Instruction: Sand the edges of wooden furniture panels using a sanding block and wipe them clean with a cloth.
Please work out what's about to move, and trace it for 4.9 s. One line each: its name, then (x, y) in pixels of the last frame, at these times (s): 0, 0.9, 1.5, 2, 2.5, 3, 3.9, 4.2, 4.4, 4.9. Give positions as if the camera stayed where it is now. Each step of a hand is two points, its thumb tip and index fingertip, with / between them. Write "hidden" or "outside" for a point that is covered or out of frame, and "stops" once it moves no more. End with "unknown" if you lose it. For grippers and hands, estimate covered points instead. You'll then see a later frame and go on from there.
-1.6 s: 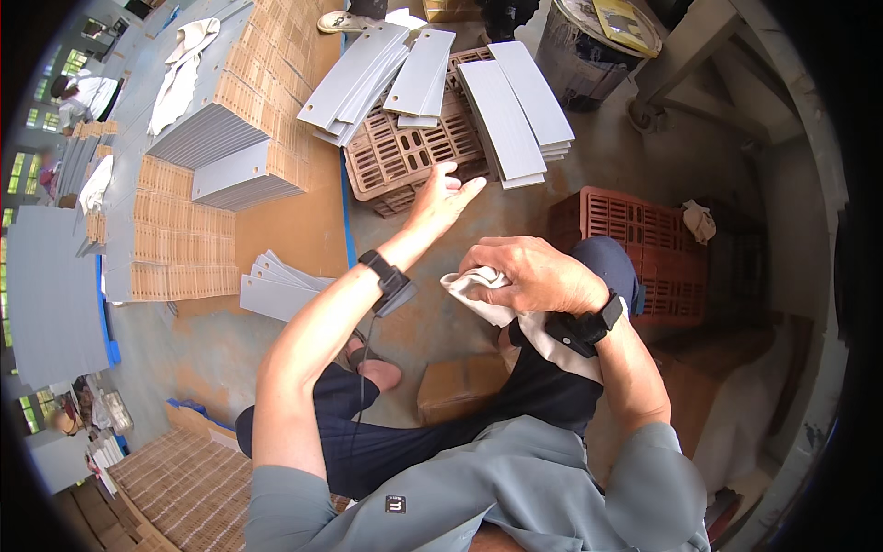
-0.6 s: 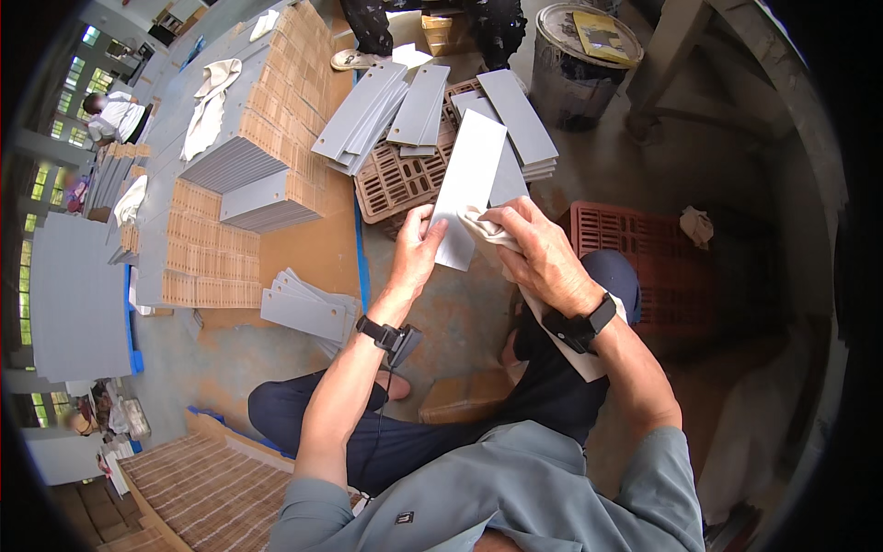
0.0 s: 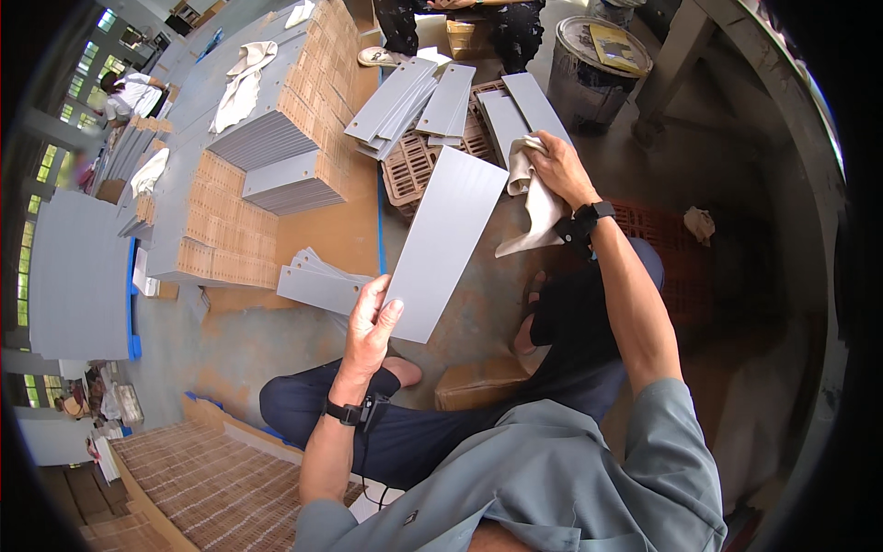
grey wooden panel with two holes: (444, 241) (425, 214) (415, 237) (404, 260) (413, 256) (322, 248) (322, 269) (367, 248) (373, 255) (347, 239)
off-white wiping cloth: (531, 196) (484, 240) (475, 257) (463, 238) (405, 216) (477, 356) (369, 287) (386, 289) (390, 256) (453, 151)
left hand: (399, 304)/(395, 277) (401, 282)/(396, 256) (384, 283)/(410, 262) (367, 275)/(425, 262) (370, 263)/(420, 251) (291, 256)/(346, 222) (334, 266)/(353, 241) (321, 269)/(377, 245) (337, 279)/(378, 262) (347, 238)/(391, 210)
right hand: (531, 150)/(528, 141) (462, 179)/(452, 160) (439, 211)/(429, 189) (443, 176)/(440, 165) (405, 225)/(383, 202) (460, 363)/(436, 370) (410, 301)/(377, 288) (391, 300)/(355, 292) (385, 251)/(357, 234) (460, 127)/(455, 109)

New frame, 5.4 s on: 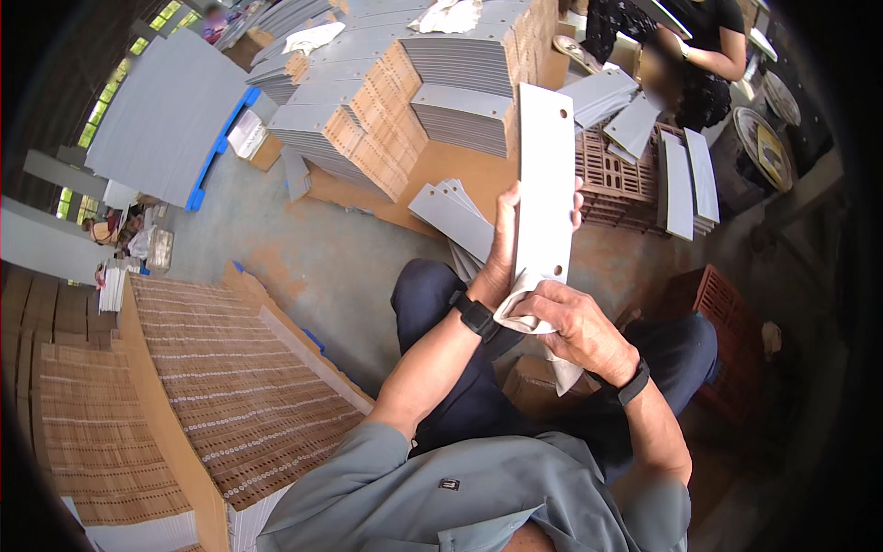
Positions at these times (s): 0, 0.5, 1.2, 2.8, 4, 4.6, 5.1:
grey wooden panel with two holes: (545, 193) (589, 229) (588, 250) (632, 295) (632, 304) (625, 300) (624, 298)
off-white wiping cloth: (535, 324) (574, 470) (610, 454) stops
blue sanding block: hidden hidden (723, 375) (710, 227) (733, 255) (730, 276) (712, 298)
left hand: (525, 181)/(578, 182) (562, 204)/(621, 209) (582, 216)/(621, 241) (629, 304)/(625, 282) (632, 307)/(626, 288) (627, 302)/(627, 278) (630, 297)/(633, 269)
right hand: (549, 338)/(528, 314) (572, 482)/(574, 461) (718, 373)/(733, 375) (698, 247)/(713, 213) (723, 273)/(739, 246) (716, 292)/(730, 267) (702, 308)/(725, 288)

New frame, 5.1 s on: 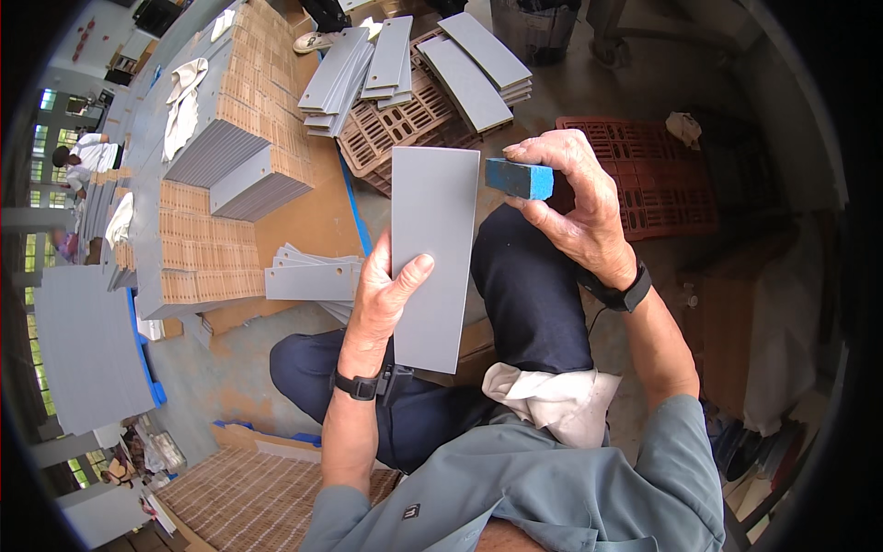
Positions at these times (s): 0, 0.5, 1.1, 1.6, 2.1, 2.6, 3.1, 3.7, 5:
grey wooden panel with two holes: (432, 258) (433, 257) (434, 256) (440, 258) (446, 267) (404, 249) (347, 247) (333, 252) (313, 248)
blue sanding block: (519, 178) (535, 124) (540, 110) (516, 118) (421, 148) (574, 93) (468, 138) (445, 279) (480, 232)
left hand: (430, 257)/(425, 219) (434, 259)/(425, 217) (431, 258)/(425, 224) (433, 260)/(427, 232) (446, 268)/(436, 240) (389, 239)/(392, 218) (316, 228)/(317, 213) (293, 238)/(293, 222) (271, 259)/(292, 232)
right hand: (520, 196)/(520, 156) (527, 148)/(536, 105) (536, 142)/(541, 91) (526, 143)/(502, 105) (449, 162)/(403, 155) (580, 114)/(563, 79) (484, 151)/(473, 119) (456, 300)/(458, 270) (482, 253)/(497, 220)

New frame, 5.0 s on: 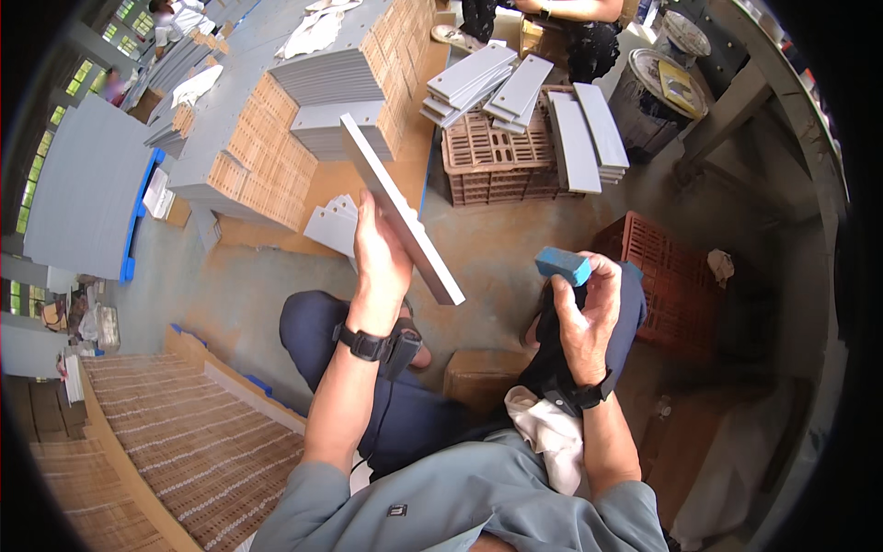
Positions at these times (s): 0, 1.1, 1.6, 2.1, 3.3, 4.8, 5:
grey wooden panel with two holes: (402, 208) (393, 230) (389, 240) (339, 245) (355, 238) stops
off-white wiping cloth: (549, 433) (549, 433) (549, 433) (549, 433) (549, 433) (677, 320) (558, 312)
blue sanding block: (563, 266) (558, 264) (551, 266) (539, 270) (663, 316) hidden hidden
grey wooden panel: (575, 141) (575, 141) (575, 141) (575, 141) (575, 141) (576, 217) (607, 266)
left hand: (361, 195)/(388, 184) (335, 198)/(405, 172) (346, 203)/(396, 185) (312, 235)/(311, 244) (371, 201)/(357, 185) (544, 268)/(543, 263) (557, 318)/(562, 294)
right hand: (556, 284)/(581, 264) (552, 280)/(575, 258) (545, 283)/(569, 258) (534, 290)/(558, 262) (654, 316)/(665, 314) (690, 343)/(699, 324) (580, 315)/(587, 275)

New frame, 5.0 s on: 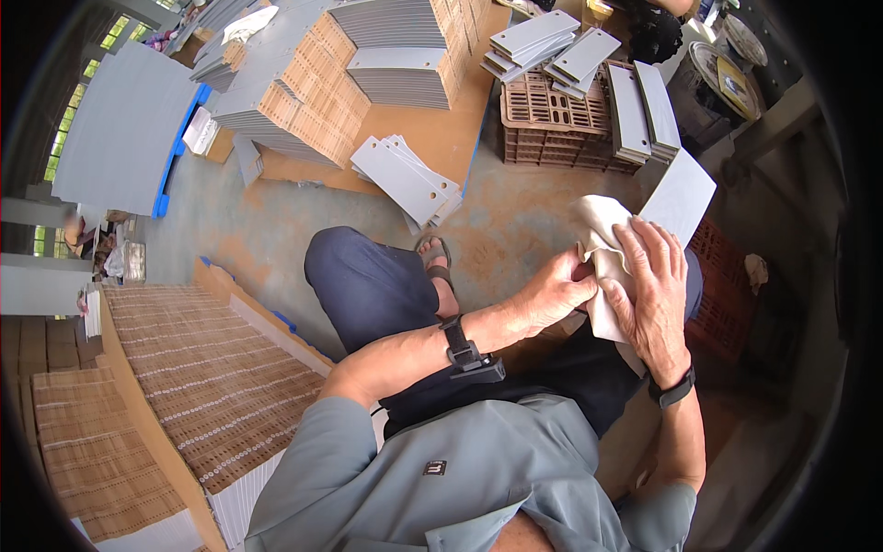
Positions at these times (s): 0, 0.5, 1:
off-white wiping cloth: (607, 265) (694, 222) (625, 207)
grey wooden panel: (658, 228) (618, 290) (567, 158)
left hand: (602, 275)/(608, 253) (552, 319)/(563, 309) (513, 249)/(516, 234)
right hand: (628, 272)/(638, 232) (702, 187)/(701, 174) (651, 178)/(642, 167)

